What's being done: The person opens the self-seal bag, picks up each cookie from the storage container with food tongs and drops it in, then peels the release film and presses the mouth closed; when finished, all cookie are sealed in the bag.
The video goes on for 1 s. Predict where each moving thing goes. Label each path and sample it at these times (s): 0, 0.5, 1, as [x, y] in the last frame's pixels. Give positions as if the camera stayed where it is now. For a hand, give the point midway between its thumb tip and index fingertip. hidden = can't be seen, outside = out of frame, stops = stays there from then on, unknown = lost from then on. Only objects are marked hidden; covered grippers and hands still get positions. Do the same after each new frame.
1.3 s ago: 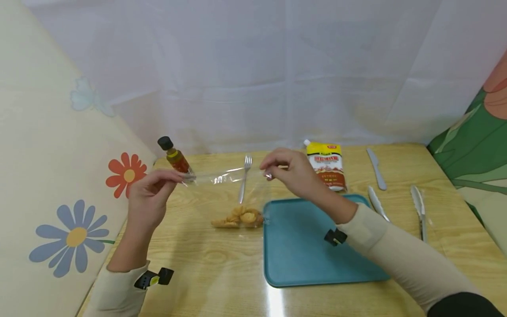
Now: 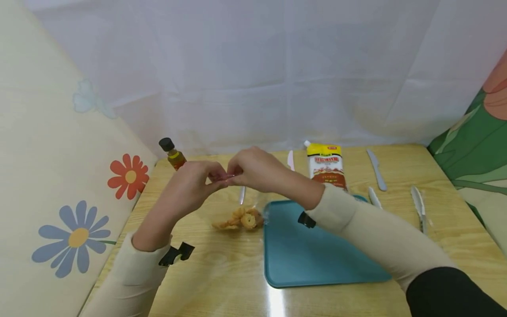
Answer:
left hand: [213, 184] [206, 186] [183, 187]
right hand: [212, 183] [217, 183] [237, 179]

